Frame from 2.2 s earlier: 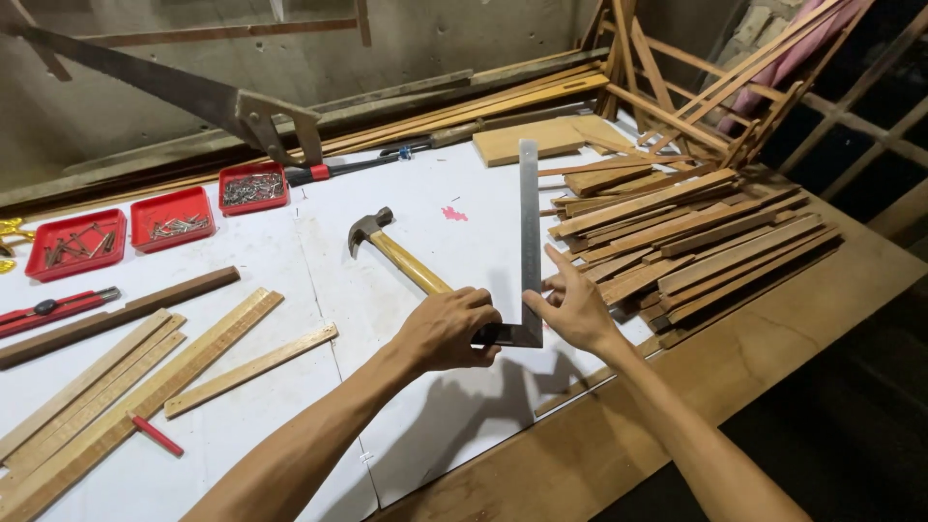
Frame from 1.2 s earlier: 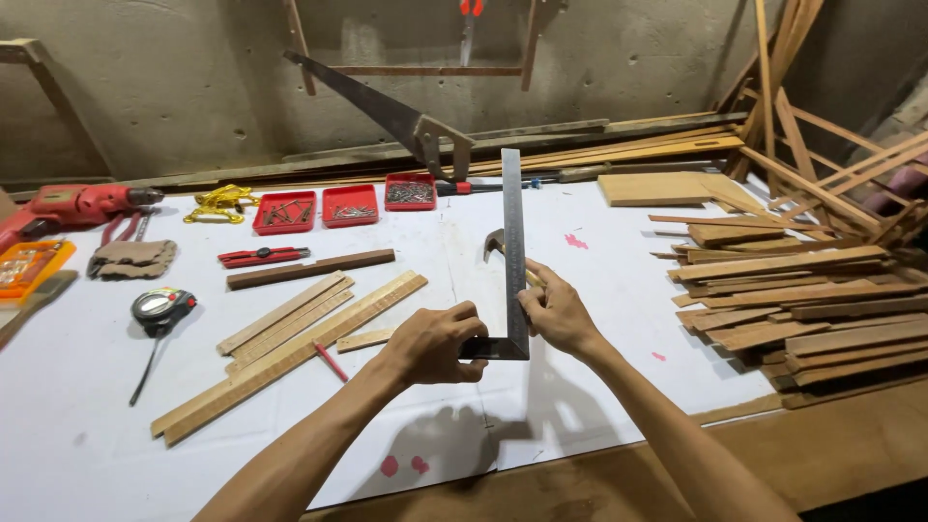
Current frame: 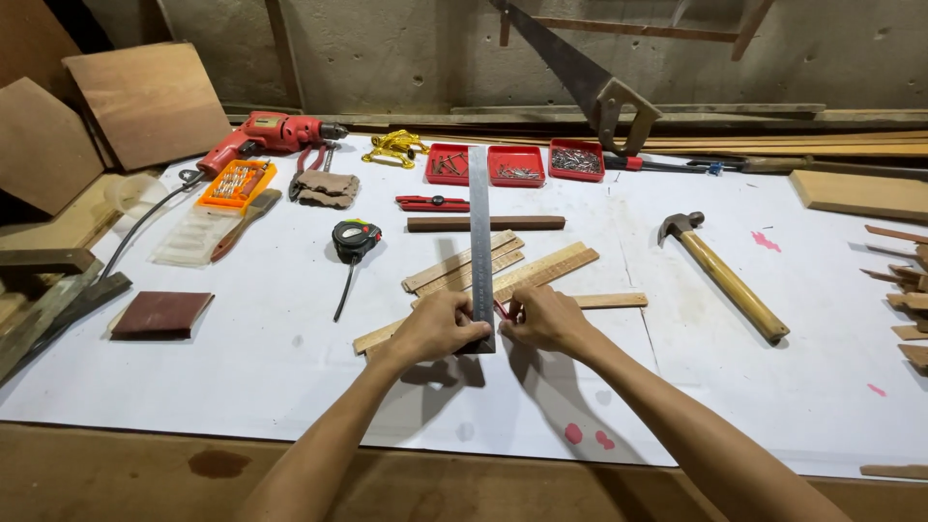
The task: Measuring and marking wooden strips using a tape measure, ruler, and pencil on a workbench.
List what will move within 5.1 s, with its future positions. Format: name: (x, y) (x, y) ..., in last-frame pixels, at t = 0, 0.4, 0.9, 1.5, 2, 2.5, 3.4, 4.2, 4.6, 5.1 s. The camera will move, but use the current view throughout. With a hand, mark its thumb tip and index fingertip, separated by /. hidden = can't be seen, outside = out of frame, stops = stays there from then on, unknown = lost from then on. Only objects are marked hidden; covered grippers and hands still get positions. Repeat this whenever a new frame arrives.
metal try square with dark handle: (481, 273) (486, 280) (525, 278) (592, 267) (618, 280) stops
red pencil: (502, 310) (540, 285) (601, 281) (645, 297) (663, 302) stops
short light wooden strip: (583, 302) (583, 302) (556, 303) (616, 311) (614, 310) (652, 314) stops
left hand: (485, 330)/(476, 330) (490, 336)/(477, 335) (528, 339)/(514, 337) (595, 321)/(578, 316) (626, 342)/(592, 325) (628, 349)/(619, 322) stops
right hand: (504, 328)/(520, 323) (548, 294)/(533, 280) (611, 301)/(589, 277) (638, 323)/(628, 299) (653, 325)/(645, 307) (654, 325)/(644, 312) (651, 327)/(646, 313) (640, 300)/(659, 316) stops

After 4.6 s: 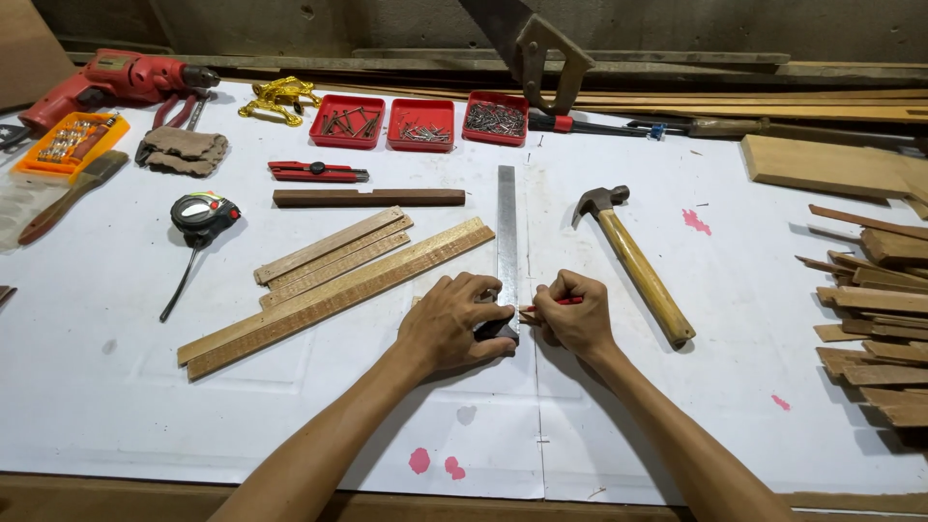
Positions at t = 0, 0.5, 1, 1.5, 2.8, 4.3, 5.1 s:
red pencil: (554, 303) (552, 303) (554, 305) (564, 287) (553, 296) stops
right hand: (538, 289)/(554, 308) (537, 287)/(554, 310) (537, 289)/(555, 311) (561, 265)/(551, 282) (534, 283)/(550, 305) (536, 279)/(552, 301) (533, 286)/(549, 309)

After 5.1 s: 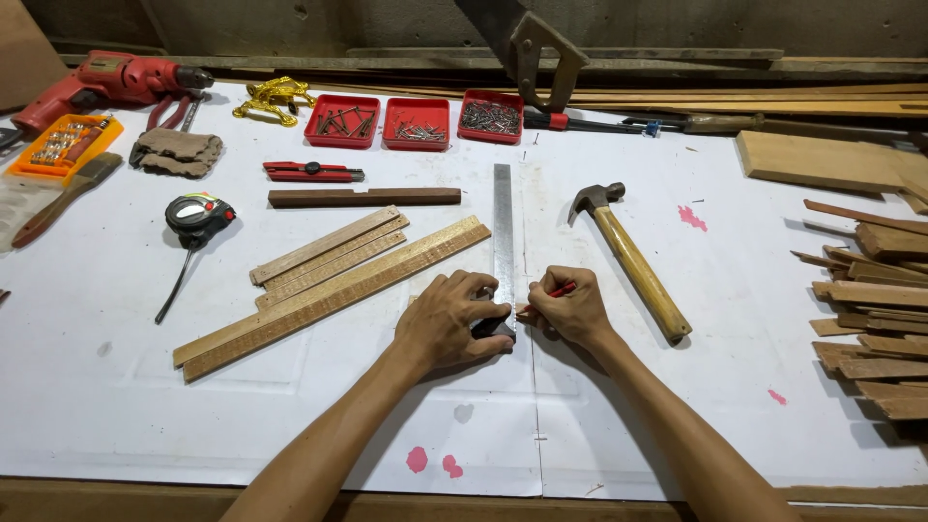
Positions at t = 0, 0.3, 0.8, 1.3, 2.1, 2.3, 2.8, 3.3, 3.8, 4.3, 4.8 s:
metal try square with dark handle: (503, 265) (503, 265) (504, 266) (505, 267) (505, 266) (505, 266) (490, 260) (695, 329) (767, 374) (749, 366) (747, 377)
red pencil: (551, 296) (551, 294) (551, 295) (551, 293) (549, 273) (536, 279) (545, 295) stops
short light wooden strip: (522, 313) (522, 312) (523, 314) (523, 314) (528, 313) (513, 339) stops
left hand: (511, 351)/(504, 317) (510, 351)/(505, 318) (510, 350)/(504, 319) (511, 351)/(506, 319) (507, 347)/(496, 315) (500, 341)/(484, 319) (490, 341)/(466, 317) (660, 427)/(655, 386) (726, 467)/(720, 427) (684, 444)/(709, 430) (547, 388)/(558, 375)
right hand: (529, 284)/(546, 307) (532, 279)/(547, 302) (529, 286)/(548, 307) (535, 278)/(550, 300) (540, 287)/(544, 292) (532, 314)/(541, 294) (546, 356)/(535, 305) (672, 427)/(676, 372) (742, 468)/(752, 419) (731, 451)/(735, 409) (592, 368)/(603, 332)

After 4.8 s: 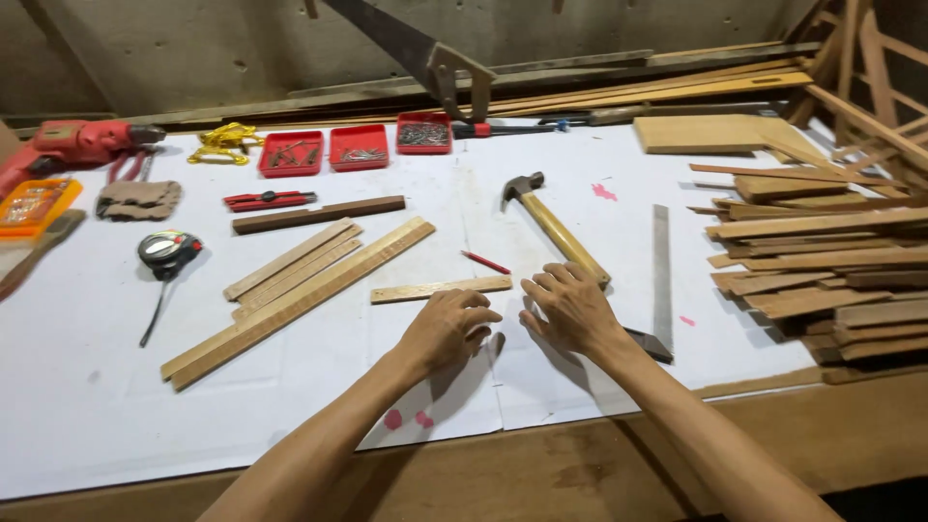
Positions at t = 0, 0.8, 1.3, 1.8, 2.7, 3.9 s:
short light wooden strip: (441, 289) (447, 286) (432, 300) (394, 335) (269, 232) (273, 234)
left hand: (489, 335)/(497, 323) (437, 298)/(434, 294) (425, 294)/(425, 292) (400, 339)/(385, 325) (283, 265)/(275, 253) (291, 263)/(281, 256)
right hand: (524, 314)/(527, 282) (495, 295)/(499, 288) (486, 306)/(487, 295) (457, 329)/(445, 311) (336, 232)/(333, 224) (363, 227)/(345, 212)

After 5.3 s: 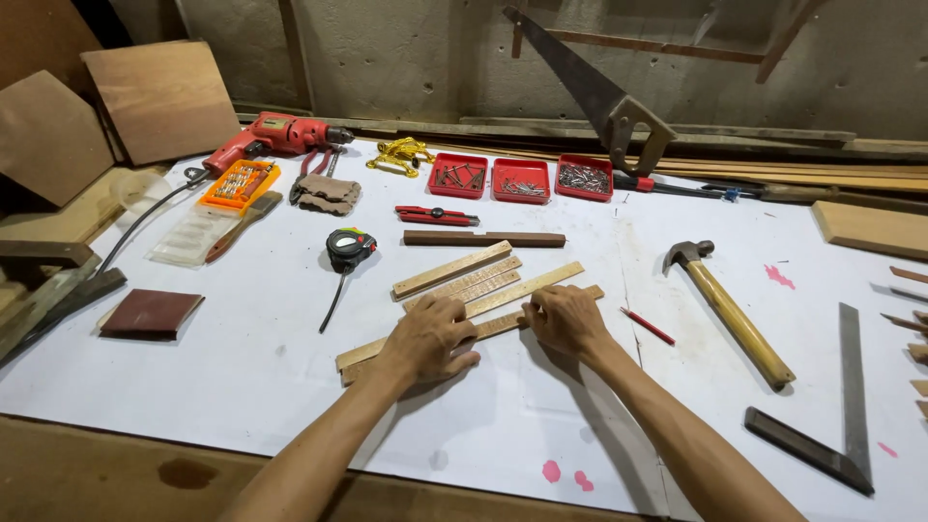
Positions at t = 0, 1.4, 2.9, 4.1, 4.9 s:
long brown wooden slat: (483, 331) (582, 295) stops
left hand: (475, 361)/(472, 338) (575, 255)/(577, 199) outside outside outside
right hand: (530, 306)/(544, 318) (629, 272)/(614, 218) outside outside outside

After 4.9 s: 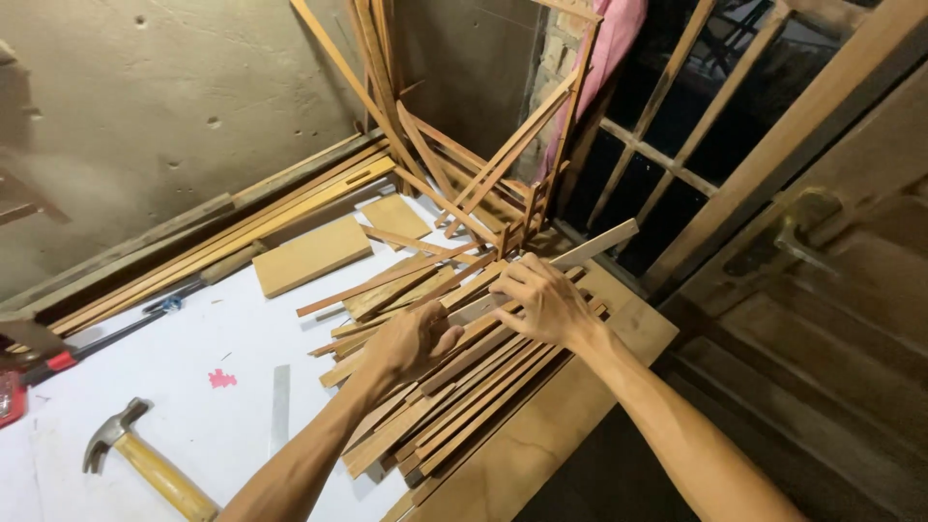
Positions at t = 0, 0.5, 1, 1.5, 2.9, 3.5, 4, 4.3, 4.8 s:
long pale wooden strip: (510, 287) (348, 303) (97, 441) outside outside stops
left hand: (459, 328)/(447, 337) (286, 394)/(269, 394) outside outside outside outside/(33, 480) (308, 510)/(317, 446) (396, 460)/(404, 419) (425, 429)/(422, 392)
right hand: (495, 312)/(499, 292) (331, 343)/(315, 322) (85, 485)/(58, 477) outside outside outside/(97, 488) outside/(416, 460) (497, 465)/(491, 413) (517, 395)/(504, 360)

